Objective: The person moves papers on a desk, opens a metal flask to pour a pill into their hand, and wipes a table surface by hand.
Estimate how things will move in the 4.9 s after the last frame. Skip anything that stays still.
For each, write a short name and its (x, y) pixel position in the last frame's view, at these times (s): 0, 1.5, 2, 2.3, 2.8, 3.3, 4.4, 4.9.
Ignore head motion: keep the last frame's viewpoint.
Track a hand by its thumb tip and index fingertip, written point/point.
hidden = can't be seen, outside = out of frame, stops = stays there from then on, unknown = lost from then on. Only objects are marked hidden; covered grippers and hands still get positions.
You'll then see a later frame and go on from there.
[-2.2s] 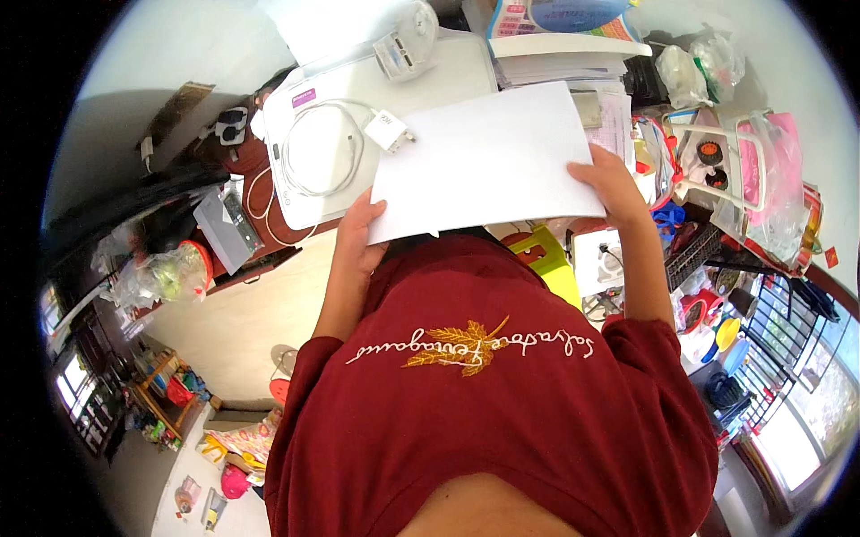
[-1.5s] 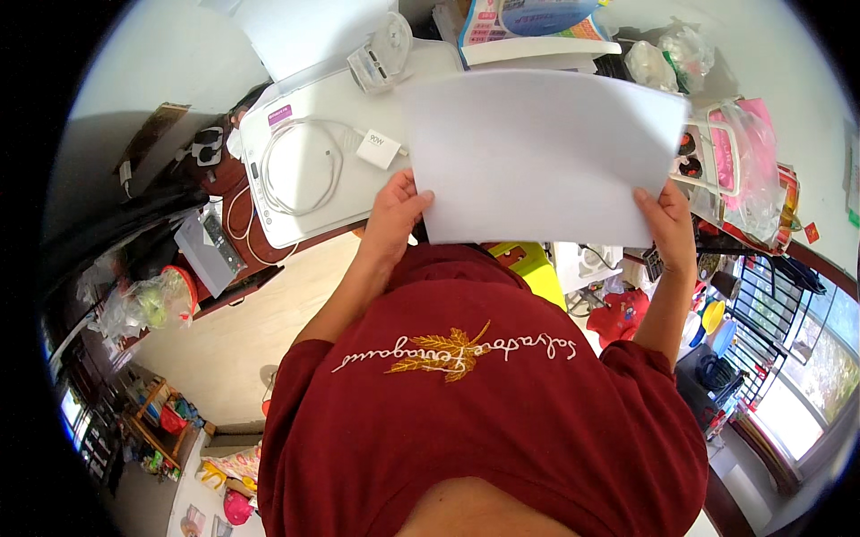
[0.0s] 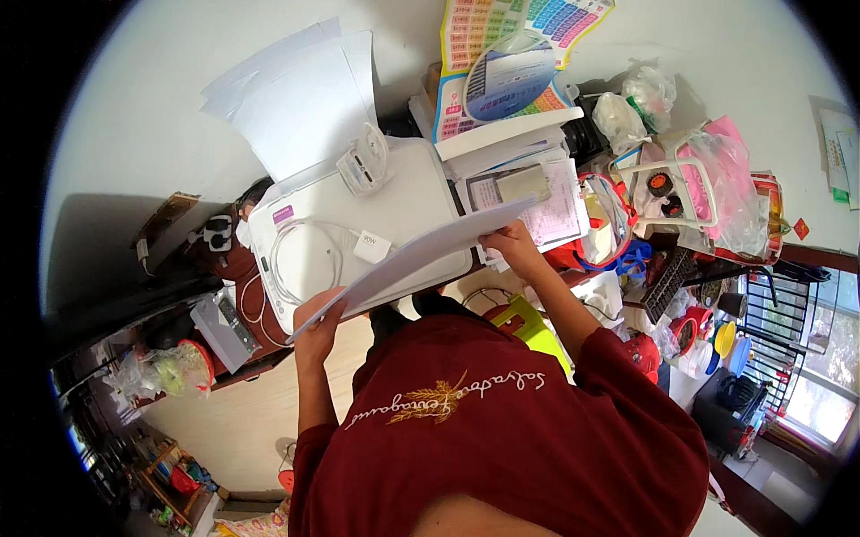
stack of white paper sheets: (410, 258) (470, 209) (431, 178) (426, 150) (475, 155) (543, 241) (530, 207) (529, 205)
steel hip flask: (523, 187) (523, 187) (523, 187) (531, 191) (531, 193) (596, 319) (567, 317) (570, 289)
left hand: (341, 301)/(340, 294) (392, 255)/(383, 235) (344, 249)/(340, 230) (346, 216)/(350, 213) (411, 191)/(413, 189) (510, 252)/(505, 247) (497, 231)/(492, 227) (489, 246)/(472, 238)
right hand: (482, 241)/(474, 231) (531, 228)/(547, 212) (507, 207)/(535, 181) (514, 212)/(541, 189) (536, 193)/(541, 190) (601, 329)/(600, 323) (573, 327)/(574, 324) (576, 302)/(583, 289)

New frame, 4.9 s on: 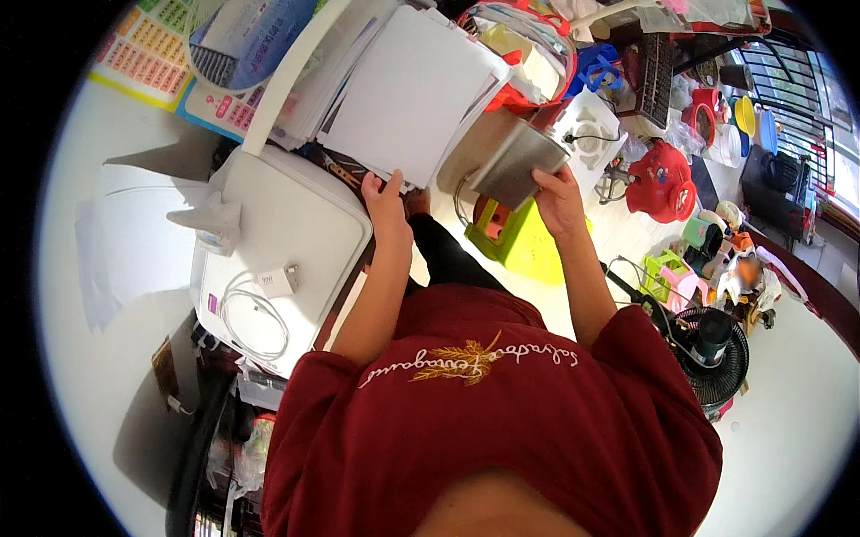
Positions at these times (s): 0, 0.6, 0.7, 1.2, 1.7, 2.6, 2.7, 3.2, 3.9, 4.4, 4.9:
stack of white paper sheets: (410, 97) (381, 111) (381, 111) (381, 111) (381, 111) hidden hidden hidden hidden hidden hidden
steel hip flask: (517, 165) (350, 259) (328, 306) (349, 477) (391, 493) (393, 475) (395, 477) (405, 486) (437, 499) (441, 509) (410, 520)
small metal flask cap: hidden (350, 237) (322, 315) (343, 490) (372, 497) (373, 477) (373, 477) hidden hidden (440, 520) (409, 533)
left hand: (395, 172)/(378, 172) (359, 269)/(343, 247) (339, 302)/(321, 281) (358, 464)/(340, 469) (403, 490)/(390, 488) (406, 477)/(401, 469) (407, 481)/(403, 472) (422, 497)/(410, 487) (450, 509)/(446, 504) (449, 500)/(435, 491) (416, 506)/(403, 501)
right hand: (538, 173)/(540, 150) (375, 259)/(344, 224) (338, 313)/(312, 300) (351, 489)/(341, 491) (373, 498)/(370, 494) (370, 483)/(367, 472) (371, 483)/(367, 471) (373, 487)/(376, 475) (411, 493)/(417, 489) (440, 521)/(431, 521) (411, 535)/(402, 530)

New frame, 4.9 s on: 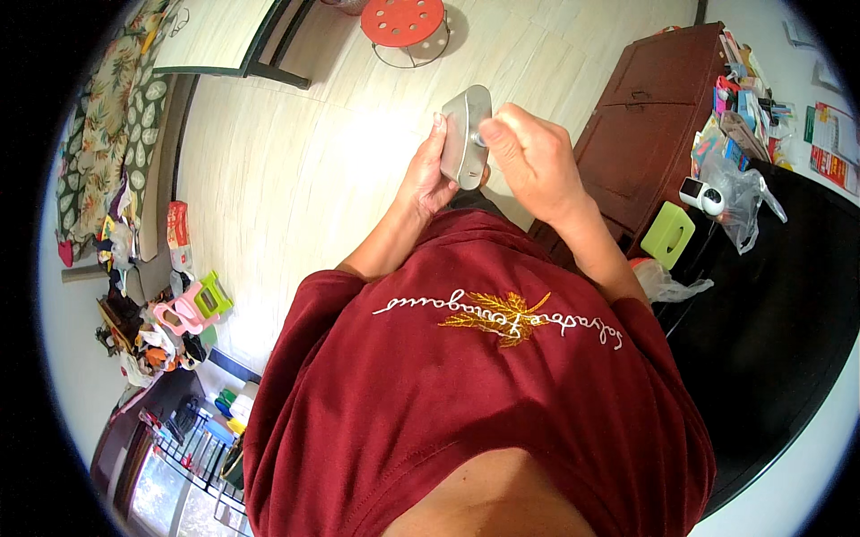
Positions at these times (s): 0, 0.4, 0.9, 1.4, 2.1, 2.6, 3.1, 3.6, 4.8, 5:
steel hip flask: (464, 137) (472, 107) (428, 38) (373, 25) (358, 43) (331, 49) (347, 34) (342, 40) (297, 28) (287, 37)
small metal flask cap: (481, 136) (480, 101) outside outside (369, 1) (347, 1) hidden hidden outside (324, 9)
left hand: (434, 115)/(472, 127) (448, 89)/(483, 99) (410, 54)/(444, 67) (367, 51)/(396, 51) (344, 72)/(368, 76) (318, 73)/(335, 83) (335, 47)/(332, 44) (331, 46)/(325, 44) (247, 62)/(292, 53) (250, 57)/(290, 45)
right hand: (476, 132)/(507, 144) (499, 70)/(500, 97) (445, 1)/(441, 2) outside (367, 3)/(364, 0) (374, 3)/(369, 6) (387, 15)/(377, 24) (382, 28)/(374, 37) outside (308, 16)/(311, 3)

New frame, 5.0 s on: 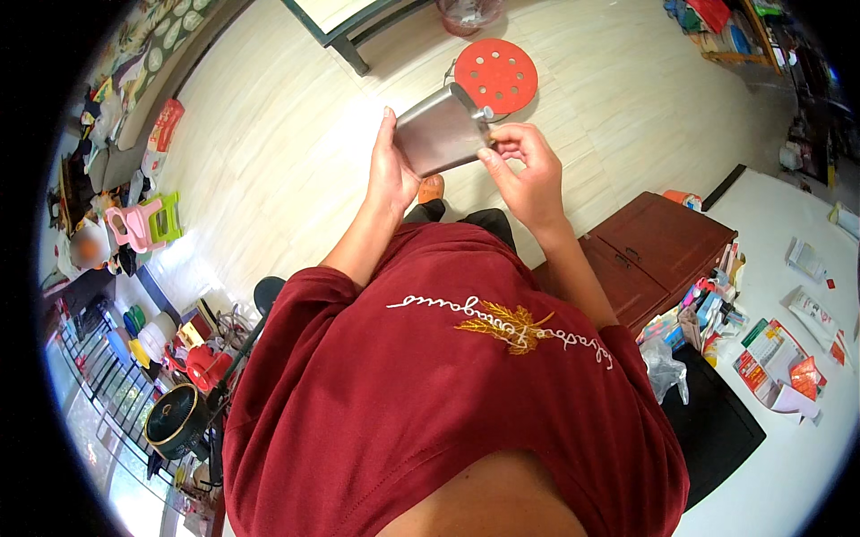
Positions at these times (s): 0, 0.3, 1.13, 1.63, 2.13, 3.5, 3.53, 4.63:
steel hip flask: (441, 130) (472, 128) (504, 131) (481, 142) (453, 149) (415, 154) (414, 152) (559, 269)
small metal flask cap: (486, 114) (501, 116) (545, 122) (523, 132) (497, 138) (520, 142) (518, 142) hidden
left hand: (382, 106)/(423, 113) (417, 88)/(441, 106) (450, 93)/(473, 114) (431, 106)/(456, 126) (395, 122)/(420, 138) (363, 110)/(421, 125) (363, 111)/(420, 125) (306, 86)/(470, 101)
right hand: (487, 150)/(498, 136) (510, 128)/(534, 138) (548, 113)/(558, 125) (520, 120)/(531, 135) (494, 124)/(506, 141) (534, 127)/(528, 136) (530, 129)/(523, 135) (504, 139)/(479, 139)

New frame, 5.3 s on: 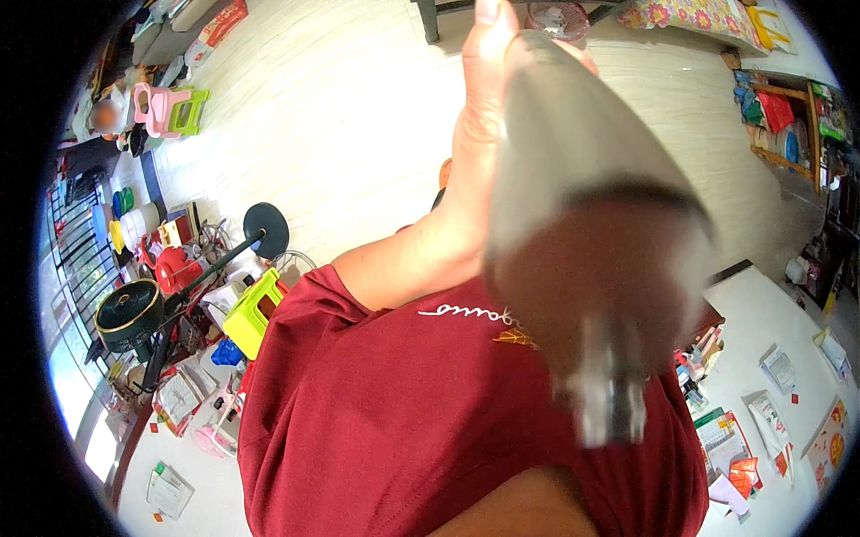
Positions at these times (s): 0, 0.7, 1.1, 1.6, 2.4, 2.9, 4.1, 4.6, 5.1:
steel hip flask: (591, 201) (516, 135) (538, 154) (560, 182) (614, 153) (588, 143) (619, 127) (574, 149) (670, 115)
left hand: (473, 17)/(584, 98) (469, 85)/(505, 102) (470, 88)/(498, 94) (509, 50)/(555, 65) (518, 80)/(557, 78) (521, 69)/(567, 70) (527, 66)/(571, 69) (513, 59)/(557, 56) (513, 58)/(559, 56)
right hand: (573, 153)/(553, 153) (503, 163)/(539, 119) (554, 156)/(545, 143) (575, 152)/(534, 159) (585, 164)/(591, 187) (572, 160)/(580, 182) (598, 149)/(602, 170) (581, 170)/(590, 157) (685, 134)/(669, 152)

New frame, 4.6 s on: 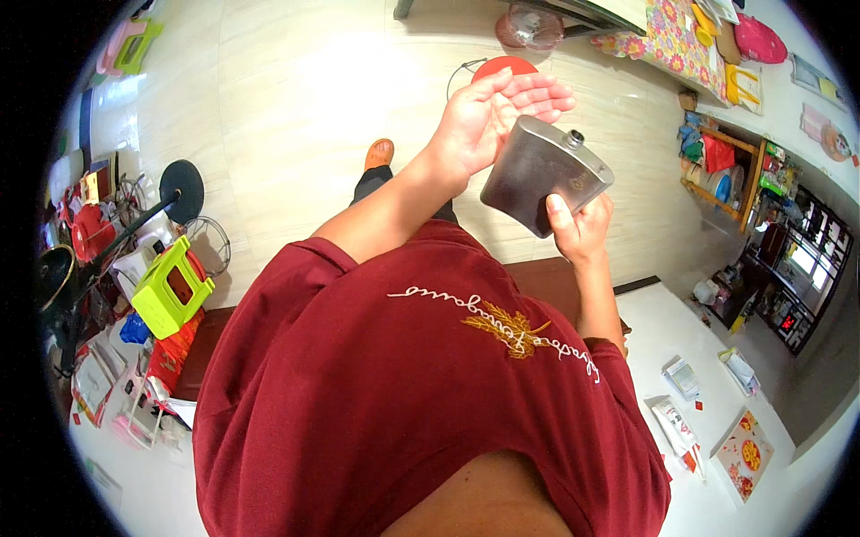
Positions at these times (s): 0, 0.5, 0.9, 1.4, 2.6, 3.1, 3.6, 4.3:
steel hip flask: (543, 175) (645, 166) (630, 145) (619, 125) (660, 40) outside outside outside
left hand: (506, 70)/(551, 79) (512, 71)/(556, 82) (507, 82)/(542, 90) (489, 72)/(524, 82) outside unknown
right hand: (547, 198)/(555, 185) (654, 188)/(633, 197) (619, 167)/(633, 148) (614, 150)/(622, 133) (669, 54)/(662, 49) outside outside outside

